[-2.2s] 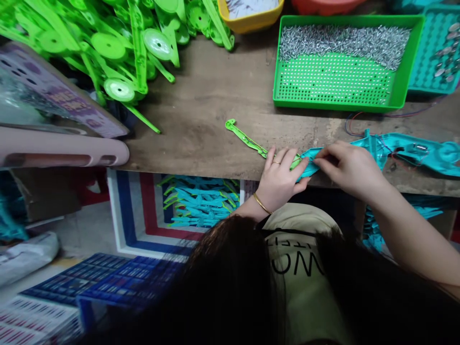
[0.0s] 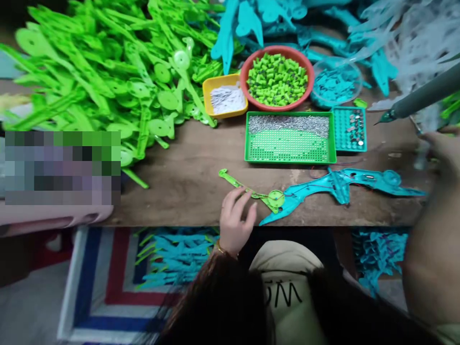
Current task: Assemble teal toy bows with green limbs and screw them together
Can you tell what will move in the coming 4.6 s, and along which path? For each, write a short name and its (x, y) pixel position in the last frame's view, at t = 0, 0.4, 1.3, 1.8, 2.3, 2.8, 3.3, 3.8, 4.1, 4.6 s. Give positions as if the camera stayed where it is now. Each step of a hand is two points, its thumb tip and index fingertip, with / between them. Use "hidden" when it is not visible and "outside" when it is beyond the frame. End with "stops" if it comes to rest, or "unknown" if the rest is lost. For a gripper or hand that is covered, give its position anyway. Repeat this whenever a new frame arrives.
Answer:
translucent blade insert: hidden hidden (235, 196) (239, 198) (243, 203) stops
left hand: (253, 205)/(253, 193) (284, 221)/(298, 221) (218, 179)/(227, 171) (227, 180)/(226, 173) (215, 177)/(212, 170) (150, 160)/(139, 153) (190, 130)/(184, 119) (182, 116)/(177, 107) (154, 118)/(145, 110) (201, 77)/(202, 77)

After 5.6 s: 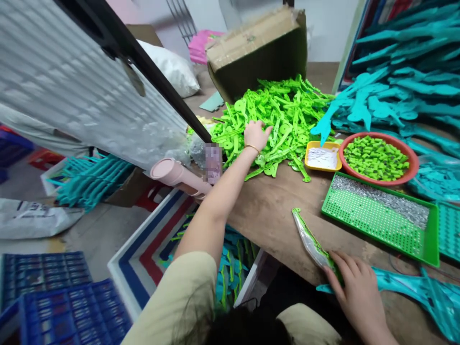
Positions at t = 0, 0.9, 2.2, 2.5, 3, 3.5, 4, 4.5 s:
teal toy bow body: (435, 297) (435, 297) (435, 297) (435, 297) (442, 293) (434, 285) (433, 284) (446, 295)
green limb base half: (313, 238) (313, 238) hidden hidden (311, 240) (305, 241) (307, 245) (303, 251)
translucent blade insert: (310, 244) (310, 244) (310, 244) (310, 244) (312, 250) (306, 250) (306, 251) (302, 258)
green limb cover half: hidden hidden (318, 244) (318, 244) (313, 237) (306, 236) (309, 241) (303, 247)
left hand: (269, 128)/(265, 127) (248, 122)/(254, 111) (298, 209)/(296, 209) (297, 211)/(294, 211) (315, 234)/(301, 217) (306, 228)/(296, 220) (301, 225)/(294, 221) (328, 268)/(321, 258)
right hand: (324, 270)/(329, 253) (324, 268)/(329, 252) (337, 273)/(335, 255) (333, 276)/(333, 256) (325, 264)/(329, 256) (314, 255)/(325, 264) (312, 261)/(318, 259) (329, 275)/(333, 274)

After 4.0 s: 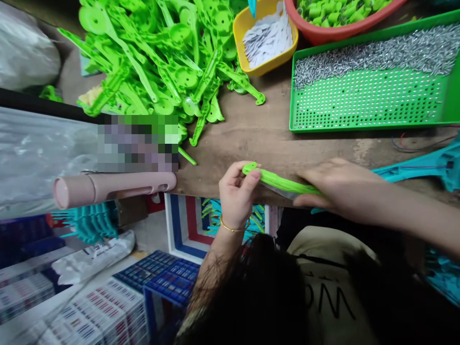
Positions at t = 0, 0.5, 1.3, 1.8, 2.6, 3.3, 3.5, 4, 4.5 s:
teal toy bow body: (449, 161) outside outside outside outside outside (385, 174) (355, 184) (355, 181)
green limb base half: (280, 187) (279, 194) (273, 194) (268, 199) (269, 209) hidden hidden hidden hidden
translucent blade insert: (282, 194) (281, 201) (283, 203) hidden hidden (264, 188) (247, 179) (241, 172) (246, 177)
green limb cover half: (282, 181) (287, 189) (282, 196) (277, 202) (276, 217) (276, 190) (264, 181) (253, 177) (271, 188)
thin red and blue wire: (417, 147) (417, 147) (417, 147) (417, 147) (417, 147) outside outside (432, 124) outside
left hand: (259, 172)/(255, 168) (310, 200)/(301, 192) (334, 216)/(318, 197) (328, 212)/(316, 200) unknown
right hand: (292, 199)/(301, 191) (315, 203)/(321, 197) (325, 207)/(329, 197) (317, 208)/(324, 204) (302, 205)/(304, 208) (310, 203)/(302, 185) outside outside unknown

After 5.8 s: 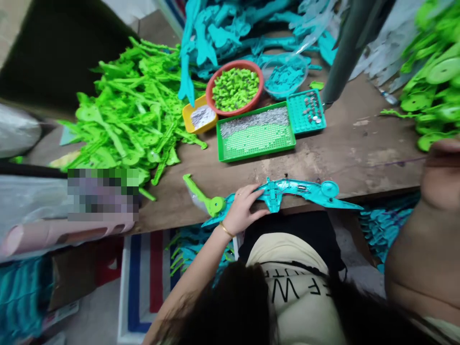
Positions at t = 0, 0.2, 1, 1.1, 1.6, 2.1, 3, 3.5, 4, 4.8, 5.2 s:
green limb cover half: (203, 196) (206, 194) (216, 188) stops
green limb base half: hidden hidden hidden hidden (389, 135) (351, 167) (362, 156) (362, 156) (362, 156) (362, 160) (363, 160)
thin red and blue wire: (372, 187) (384, 195) (381, 215) (377, 217) (353, 214) (334, 220) (354, 211) (344, 193) (336, 202) (346, 190) (342, 194)
left hand: (267, 213)/(264, 192) (273, 192)/(273, 177) outside outside (389, 167)/(381, 136) (334, 194)/(343, 178) (386, 182)/(388, 184) (368, 162)/(365, 168) (355, 165)/(355, 166) (358, 178)/(359, 162) (349, 172)/(362, 161)

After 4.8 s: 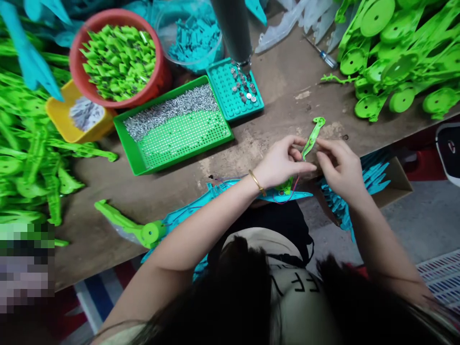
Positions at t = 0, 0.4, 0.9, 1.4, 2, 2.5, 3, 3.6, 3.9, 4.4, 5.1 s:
green limb base half: (308, 147) (308, 148) (305, 154) (305, 154) (305, 154) (305, 155) (303, 154) (301, 155) (299, 152) stops
thin red and blue wire: (294, 186) (288, 194) (297, 167) (299, 165) (299, 164) (299, 166) (296, 167) (293, 167) (291, 165) (296, 157) (300, 152)
left hand: (308, 167)/(307, 148) (297, 163)/(309, 148) (296, 168)/(300, 165) (298, 168)/(298, 167) (297, 167)/(296, 168) (298, 171)/(297, 169) (295, 178)/(297, 171) (293, 176)/(296, 172) (287, 175)/(290, 172) (290, 175)/(298, 158) (287, 175)/(298, 158)
right hand: (320, 156)/(313, 142) (309, 164)/(304, 156) (302, 170)/(300, 168) (309, 158)/(304, 155) (304, 170)/(299, 167) (303, 169)/(303, 170) (300, 169)/(300, 172) (296, 168)/(295, 160) (303, 157)/(299, 156) (303, 153)/(300, 151) (303, 155)/(300, 152)

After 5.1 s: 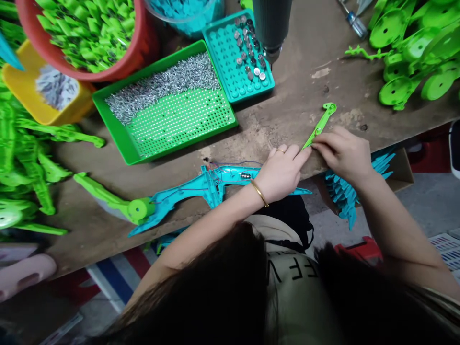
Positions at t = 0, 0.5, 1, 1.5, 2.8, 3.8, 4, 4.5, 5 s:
thin red and blue wire: (312, 142) (313, 139) (301, 154) (293, 161) (274, 163) (267, 168) (274, 163) (273, 163) (269, 166)
left hand: (296, 167)/(309, 149) (298, 168)/(307, 149) (294, 169)/(292, 159) (288, 173)/(285, 174) (271, 181)/(271, 176) (264, 181)/(270, 180) (266, 169)/(273, 169) (265, 167)/(272, 169) (265, 171)/(267, 173)
right hand: (315, 146)/(311, 142) (318, 148)/(312, 142) (320, 148)/(314, 141) (298, 168)/(296, 164) (290, 165)/(291, 157) (282, 177)/(280, 172) stops

